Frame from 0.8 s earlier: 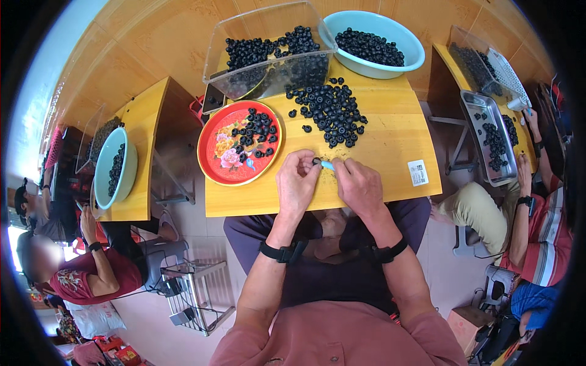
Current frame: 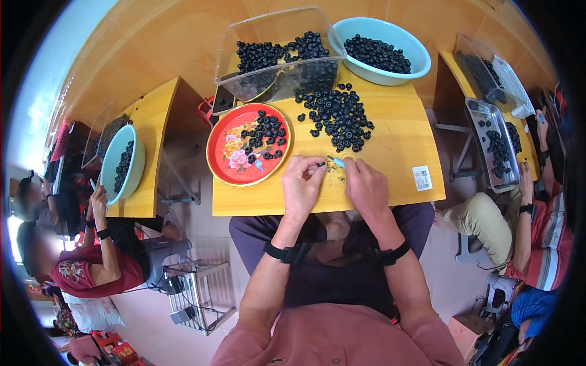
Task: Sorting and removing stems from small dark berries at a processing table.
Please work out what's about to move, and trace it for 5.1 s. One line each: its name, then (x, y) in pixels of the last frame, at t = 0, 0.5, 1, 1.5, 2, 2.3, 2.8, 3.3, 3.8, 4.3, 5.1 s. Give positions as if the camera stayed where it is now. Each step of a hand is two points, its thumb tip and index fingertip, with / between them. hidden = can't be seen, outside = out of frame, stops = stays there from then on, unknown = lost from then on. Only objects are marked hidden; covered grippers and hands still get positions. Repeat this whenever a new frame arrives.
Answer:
small dark berry: (314, 133) (314, 133) (314, 133) (314, 133) (314, 133) (314, 133) (314, 133) (316, 145) (317, 157) (320, 163) (320, 164)
left hand: (324, 168)/(321, 160) (326, 167)/(320, 160) (323, 166)/(318, 157) (324, 169)/(319, 159) (326, 169)/(318, 160) (317, 167)/(312, 159) (274, 154)/(272, 145) (312, 142)/(316, 132) (321, 160)/(317, 151) (322, 167)/(316, 159) (324, 168)/(316, 158)

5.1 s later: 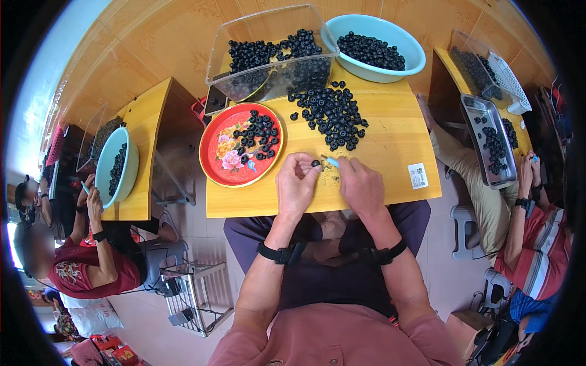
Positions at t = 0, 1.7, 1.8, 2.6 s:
small dark berry: (294, 116) (307, 146) (305, 150) (317, 164)
left hand: (318, 167)/(310, 157) (307, 150)/(307, 141) (309, 157)/(309, 146) (318, 169)/(315, 155)

